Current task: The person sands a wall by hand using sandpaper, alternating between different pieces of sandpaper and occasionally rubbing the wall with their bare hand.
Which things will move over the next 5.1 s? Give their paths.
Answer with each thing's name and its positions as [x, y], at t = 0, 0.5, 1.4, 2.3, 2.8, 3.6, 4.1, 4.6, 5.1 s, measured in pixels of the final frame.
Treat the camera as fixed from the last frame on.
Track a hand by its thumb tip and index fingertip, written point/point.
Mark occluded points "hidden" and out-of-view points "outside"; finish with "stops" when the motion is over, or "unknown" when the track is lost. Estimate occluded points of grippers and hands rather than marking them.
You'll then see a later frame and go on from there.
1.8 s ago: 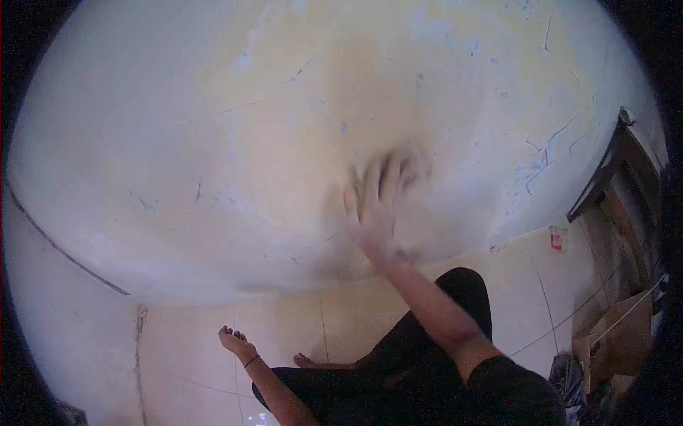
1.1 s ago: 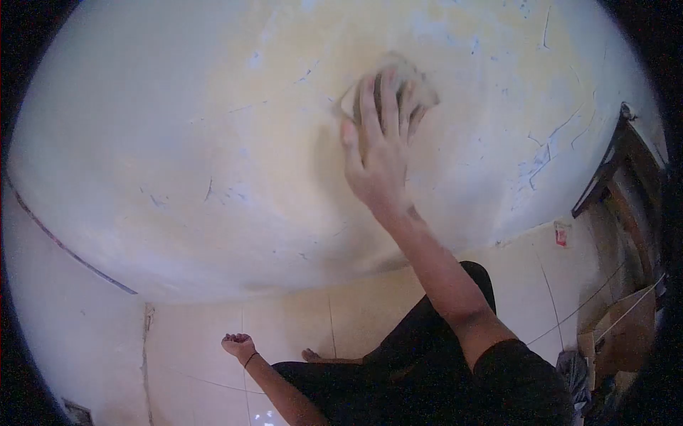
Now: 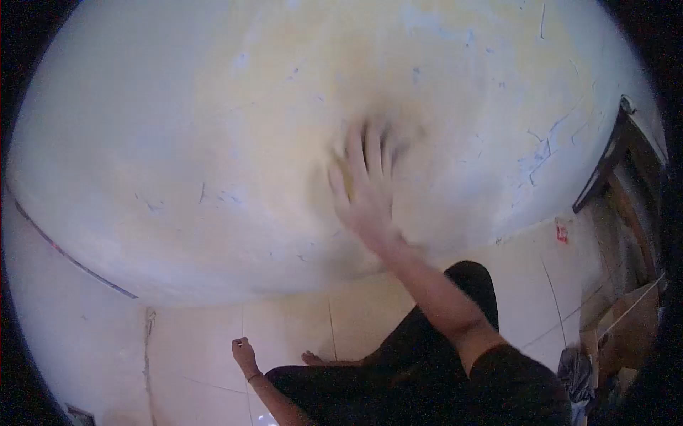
reddish-brown sandpaper with pale backing: [379, 144] [394, 205] [411, 60] [400, 208] [442, 161] [411, 197] [431, 215] [394, 199] [461, 180]
left hand: [244, 338]/[242, 340] [248, 336]/[244, 339] [254, 337]/[252, 339] [257, 339]/[256, 342] stops
right hand: [337, 172]/[360, 130] [362, 215]/[383, 186] [355, 102]/[387, 60] [372, 219]/[384, 193] [437, 184]/[436, 164] [446, 188]/[410, 173] [432, 189]/[409, 170] [424, 186]/[422, 183] [466, 169]/[446, 161]

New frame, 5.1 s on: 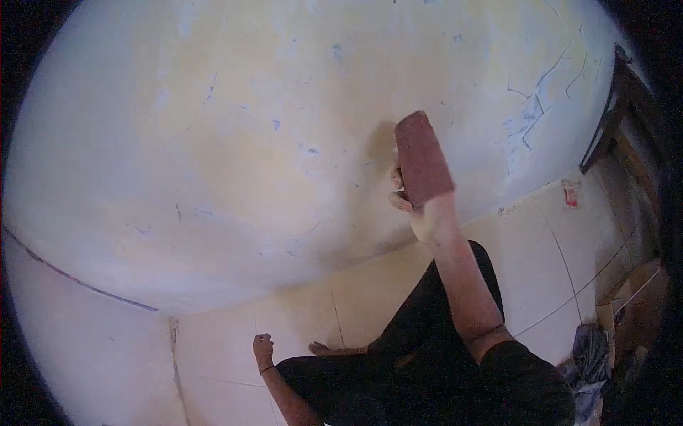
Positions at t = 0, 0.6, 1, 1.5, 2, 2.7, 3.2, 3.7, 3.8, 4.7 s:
reddish-brown sandpaper with pale backing: [424, 160] [460, 144] [463, 119] [470, 135] [412, 106] [230, 40] [250, 79] [157, 26] [169, 41] [265, 154]
right hand: [427, 147]/[405, 139] [477, 134]/[445, 117] [506, 131]/[462, 107] [471, 140]/[460, 122] [396, 124]/[402, 51] [215, 89]/[184, 39] [238, 127]/[215, 81] [149, 66]/[126, 28] [164, 79]/[140, 42] [257, 175]/[232, 147]

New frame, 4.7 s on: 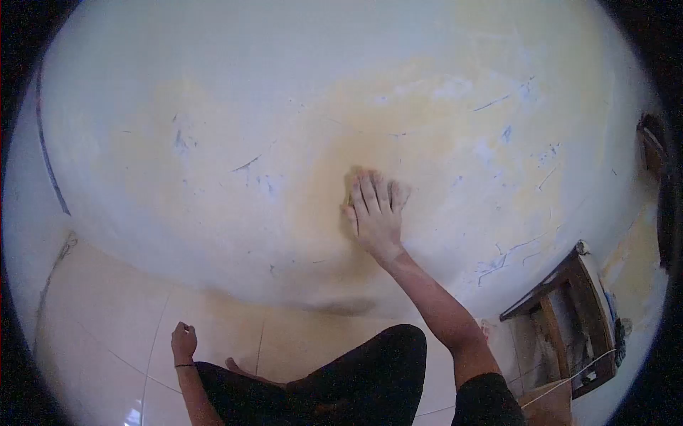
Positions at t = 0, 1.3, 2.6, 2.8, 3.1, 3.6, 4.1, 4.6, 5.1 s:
reddish-brown sandpaper with pale backing: [377, 194] [264, 176] [420, 240] [418, 248] [419, 246] [386, 248] [399, 237] [403, 233] [432, 232]
left hand: [190, 327]/[187, 330] [192, 331]/[189, 334] [191, 331]/[188, 332] [191, 335]/[187, 333] [193, 330]/[190, 334] [199, 338]/[198, 342] [210, 339]/[209, 343] [213, 341]/[211, 344] [208, 339]/[206, 343]
right hand: [352, 199]/[359, 169] [261, 187]/[244, 160] [404, 248]/[428, 237] [401, 255]/[423, 242] [404, 248]/[430, 240] [362, 256]/[389, 240] [370, 247]/[401, 229] [371, 242]/[405, 224] [403, 236]/[436, 227]

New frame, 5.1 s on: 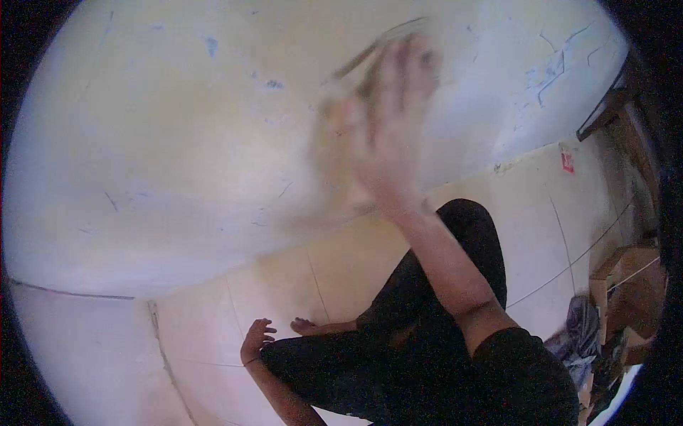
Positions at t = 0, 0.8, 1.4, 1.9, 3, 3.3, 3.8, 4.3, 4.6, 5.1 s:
reddish-brown sandpaper with pale backing: [393, 62] [329, 160] [363, 91] [409, 74] [387, 80] [373, 100] [380, 101] [364, 142] [353, 158] [346, 149]
left hand: [263, 319]/[267, 322] [262, 313]/[267, 314] [265, 317]/[270, 317] [265, 318]/[270, 318] [267, 316]/[271, 317] [265, 312]/[268, 312] [269, 317]/[273, 317] [269, 311]/[273, 309] [271, 312]/[275, 313] [265, 307]/[269, 307]
right hand: [336, 105]/[395, 47] [297, 194]/[312, 151] [311, 141]/[344, 81] [371, 96]/[419, 52] [319, 132]/[363, 75] [318, 147]/[357, 92] [326, 140]/[364, 84] [318, 177]/[347, 127] [317, 180]/[339, 132] [302, 181]/[324, 134]

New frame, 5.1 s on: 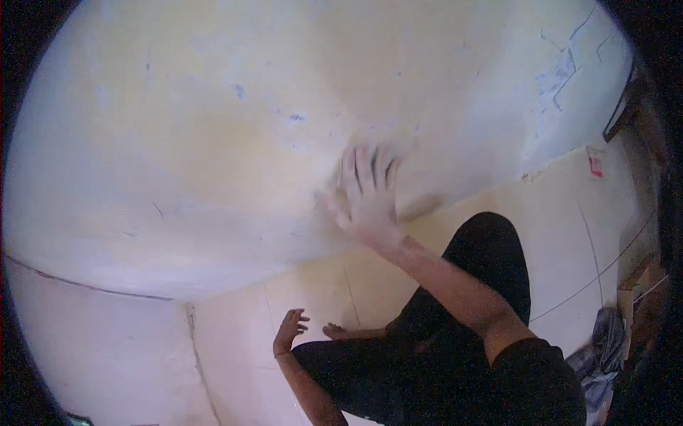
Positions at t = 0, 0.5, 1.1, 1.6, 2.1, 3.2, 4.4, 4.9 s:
reddish-brown sandpaper with pale backing: [369, 167] [383, 140] [376, 169] [386, 121] [371, 180] [372, 156] [378, 177] [386, 170]
left hand: [299, 313]/[303, 313] [303, 320]/[306, 320] [302, 312]/[304, 310] [302, 314]/[305, 315] [305, 319]/[308, 322] [305, 323]/[309, 325] [304, 322]/[307, 321] [304, 316]/[307, 317]
right hand: [331, 196]/[350, 155] [341, 180]/[361, 135] [336, 198]/[356, 156] [335, 172]/[360, 121] [341, 207]/[350, 172] [333, 195]/[342, 156] [342, 202]/[358, 163] [348, 197]/[365, 159]

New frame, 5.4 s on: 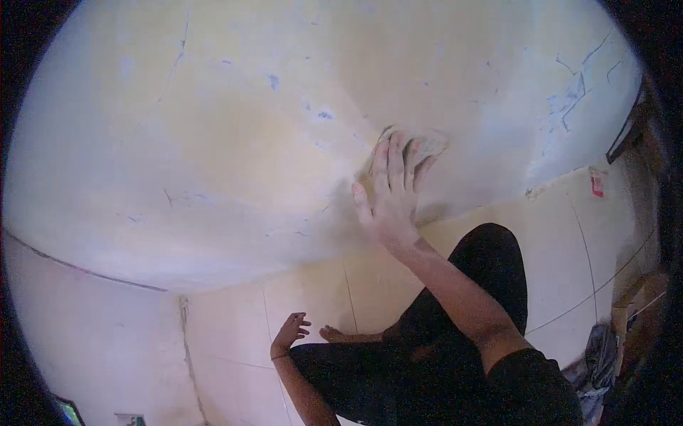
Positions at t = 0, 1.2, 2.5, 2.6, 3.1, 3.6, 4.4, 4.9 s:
reddish-brown sandpaper with pale backing: [406, 152] hidden [380, 176] [383, 190] [367, 178] [387, 151] [382, 154] [474, 120]

